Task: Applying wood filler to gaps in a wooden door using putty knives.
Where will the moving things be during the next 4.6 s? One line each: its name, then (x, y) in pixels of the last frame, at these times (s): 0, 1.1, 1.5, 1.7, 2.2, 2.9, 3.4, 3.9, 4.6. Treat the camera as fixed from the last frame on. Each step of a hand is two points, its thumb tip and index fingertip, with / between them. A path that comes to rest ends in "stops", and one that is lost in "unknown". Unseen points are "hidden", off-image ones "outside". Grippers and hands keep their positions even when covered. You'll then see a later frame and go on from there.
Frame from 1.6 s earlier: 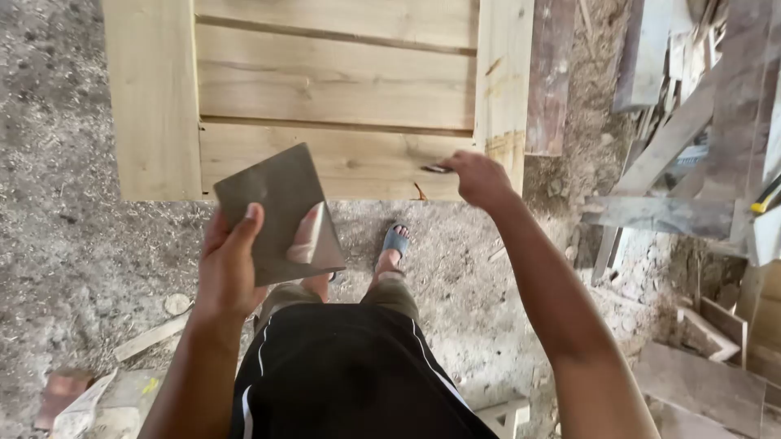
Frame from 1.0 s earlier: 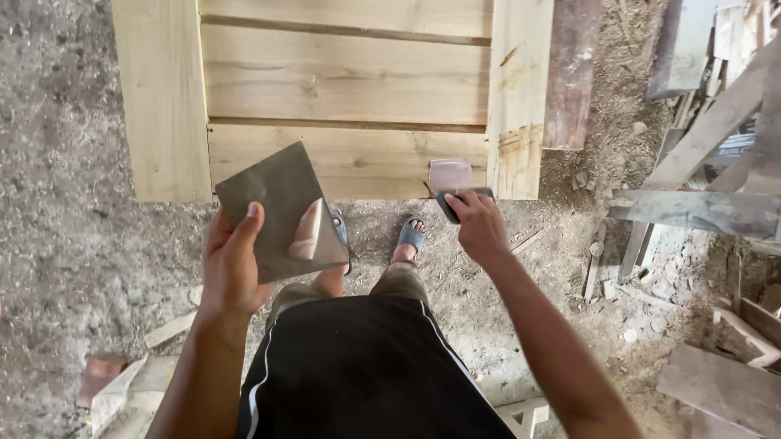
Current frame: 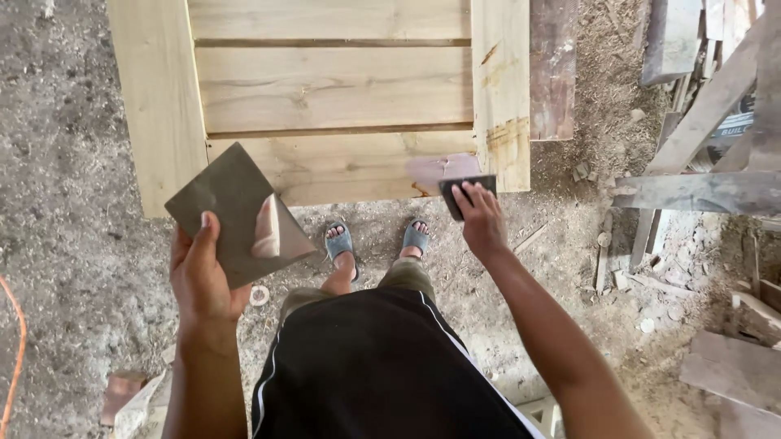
wide steel scraper plate with filler: (239, 216) (235, 227) (249, 235) (271, 230) (274, 224) (232, 229) (245, 230) (234, 224) (230, 234)
small dark putty scraper: (467, 195) (460, 161) (458, 159) (450, 163) (446, 204) (453, 155) (440, 190) (470, 174) (432, 167)
left hand: (205, 209)/(212, 184) (203, 227)/(210, 206) (220, 235)/(224, 215) (242, 231)/(253, 219) (245, 222)/(256, 209) (201, 230)/(207, 211) (215, 230)/(220, 212) (204, 229)/(212, 208) (200, 239)/(204, 217)
right hand: (466, 197)/(457, 181) (459, 170)/(444, 157) (458, 171)/(444, 151) (450, 174)/(435, 156) (450, 214)/(433, 198) (469, 164)/(455, 154) (453, 194)/(439, 186) (480, 182)/(465, 172) (441, 176)/(435, 169)

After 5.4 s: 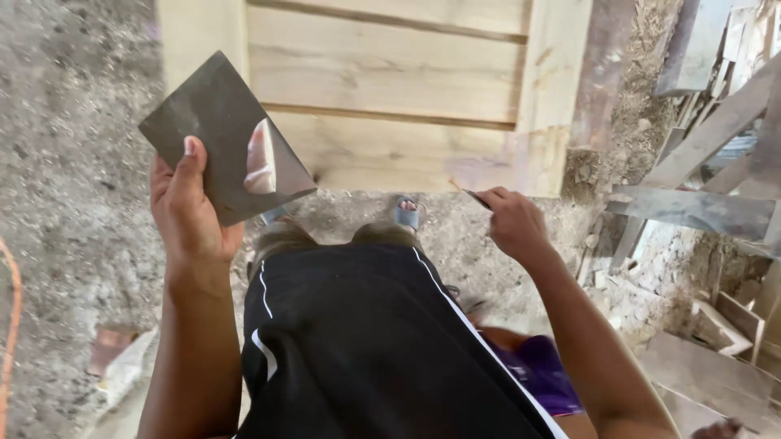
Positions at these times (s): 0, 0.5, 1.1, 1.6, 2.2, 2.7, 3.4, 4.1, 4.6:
wide steel scraper plate with filler: (226, 140) (180, 125) (107, 71) (143, 44) (74, 27) (98, 24) (32, 39) (118, 70) (271, 133)
small dark putty scraper: (480, 200) (391, 186) (435, 153) (389, 195) (457, 150) (458, 146) (454, 170) (362, 138) (318, 207)
left hand: (185, 135)/(192, 111) (129, 118)/(142, 95) (46, 52)/(66, 23) (96, 25)/(114, 16) (25, 17)/(42, 1) (54, 12)/(71, 6) outside (66, 44)/(89, 24) (253, 124)/(278, 113)
right hand: (495, 209)/(477, 196) (382, 198)/(374, 173) (442, 165)/(439, 145) (397, 209)/(396, 188) (456, 158)/(446, 138) (456, 161)/(448, 133) (471, 176)/(459, 151) (372, 156)/(360, 133) (296, 248)/(258, 221)

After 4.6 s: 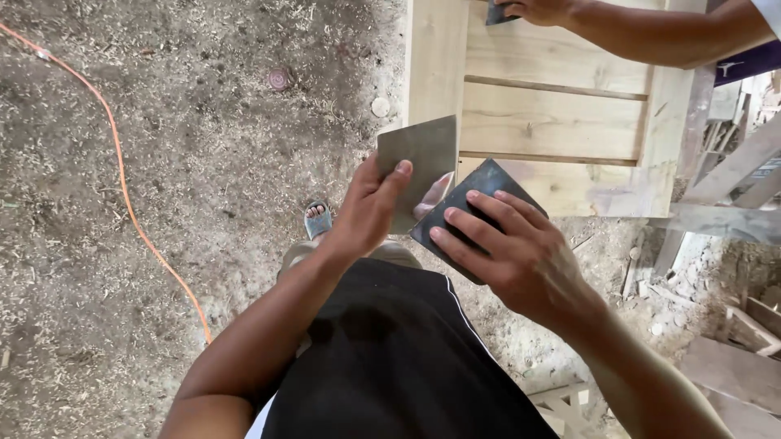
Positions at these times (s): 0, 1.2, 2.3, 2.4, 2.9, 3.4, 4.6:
wide steel scraper plate with filler: (417, 171) (236, 164) (265, 136) (265, 132) (261, 108) (235, 107) (286, 35)
small dark putty scraper: (478, 219) (464, 169) (456, 162) (454, 158) (461, 213) (498, 169) (557, 199)
left hand: (407, 165)/(419, 155) (203, 158)/(212, 140) (233, 128)/(242, 112) (235, 126)/(242, 107) (229, 107)/(234, 94) (204, 104)/(207, 89) (267, 18)/outside
right hand: (461, 253)/(433, 234) (462, 182)/(449, 162) (470, 171)/(456, 156) (466, 164)/(453, 152) (458, 221)/(447, 205) (510, 179)/(496, 161) (547, 218)/(549, 191)

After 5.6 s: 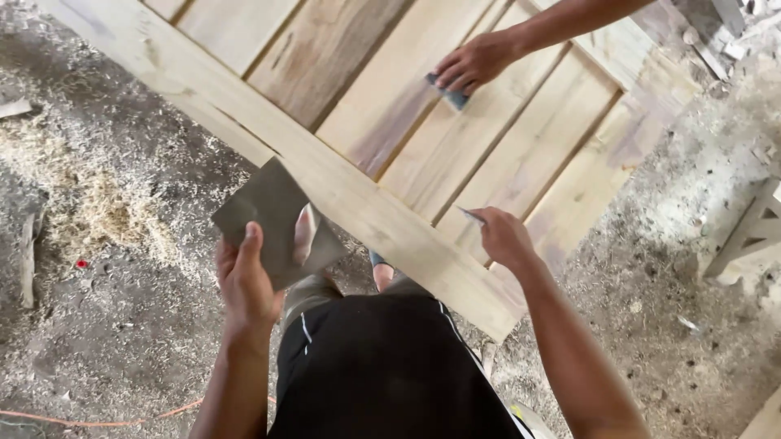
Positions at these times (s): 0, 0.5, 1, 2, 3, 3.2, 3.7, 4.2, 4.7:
wide steel scraper plate with filler: (278, 223) (212, 194) (164, 178) (155, 173) (160, 160) (157, 146) (267, 120) (383, 183) (313, 79)
small dark putty scraper: (473, 216) (436, 212) (409, 113) (385, 111) (416, 91) (388, 130) (433, 186) (451, 208) (468, 58)
left hand: (254, 224)/(257, 207) (178, 197)/(180, 180) (130, 187)/(130, 173) (121, 179)/(123, 161) (123, 163)/(127, 141) (117, 144)/(123, 125) (237, 102)/(263, 81) (373, 151)/(394, 154) (301, 71)/(311, 67)
right hand: (485, 222)/(472, 211) (440, 214)/(434, 203) (422, 115)/(400, 108) (397, 114)/(392, 106) (429, 87)/(420, 77) (400, 135)/(386, 124) (445, 198)/(428, 169) (432, 245)/(403, 220) (468, 77)/(448, 73)

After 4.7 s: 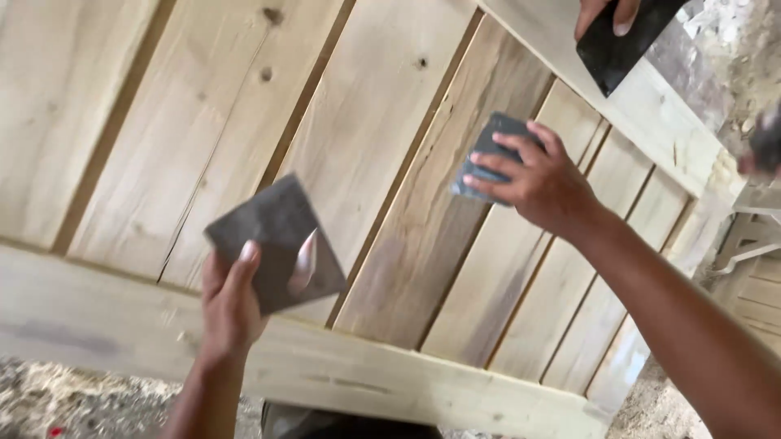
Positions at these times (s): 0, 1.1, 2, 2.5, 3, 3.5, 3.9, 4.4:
wide steel scraper plate with filler: (276, 244) (277, 229) (285, 226) (275, 241) (280, 236) (261, 238) (262, 239) (260, 223)
small dark putty scraper: (495, 159) (476, 76) (434, 139) (449, 53) (452, 56) (469, 47) (484, 47) (481, 3)
left hand: (256, 242)/(268, 222) (250, 231)/(256, 216) (254, 233)/(256, 220) (251, 246)/(258, 232) (255, 242)/(258, 229) (234, 241)/(241, 219) (235, 242)/(237, 225) (229, 228)/(229, 207)
right hand: (498, 185)/(469, 182) (486, 101)/(452, 96) (456, 137)/(423, 131) (480, 25)/(446, 56) (478, 19)/(456, 54) (513, 2)/(475, 45) (521, 32)/(483, 45) (496, 35)/(459, 15)

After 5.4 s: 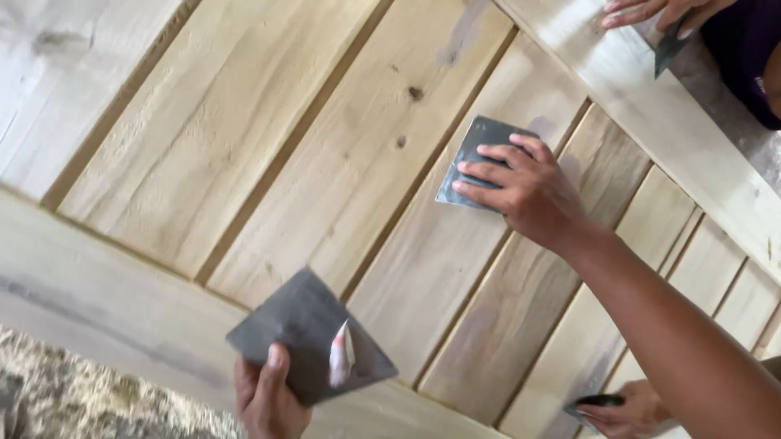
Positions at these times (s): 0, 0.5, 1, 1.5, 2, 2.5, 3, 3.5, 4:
wide steel scraper plate with filler: (311, 338) (301, 354) (306, 343) (312, 330) (355, 268) (376, 231) (281, 225) (269, 213) (314, 213)
small dark putty scraper: (486, 163) (495, 181) (480, 169) (506, 152) (483, 290) (447, 262) (501, 76) (510, 71) (433, 171)
left hand: (276, 344)/(279, 317) (269, 362)/(272, 335) (270, 356)/(271, 328) (277, 343)/(283, 320) (332, 259)/(345, 251) (364, 227)/(381, 215) (256, 229)/(261, 222) (245, 217)/(251, 203) (289, 221)/(290, 204)
right hand: (490, 188)/(460, 182) (505, 207)/(465, 199) (499, 194)/(456, 188) (521, 168)/(505, 152) (496, 304)/(462, 287) (437, 309)/(406, 291) (509, 76)/(498, 65) (516, 84)/(507, 68) (451, 182)/(437, 157)

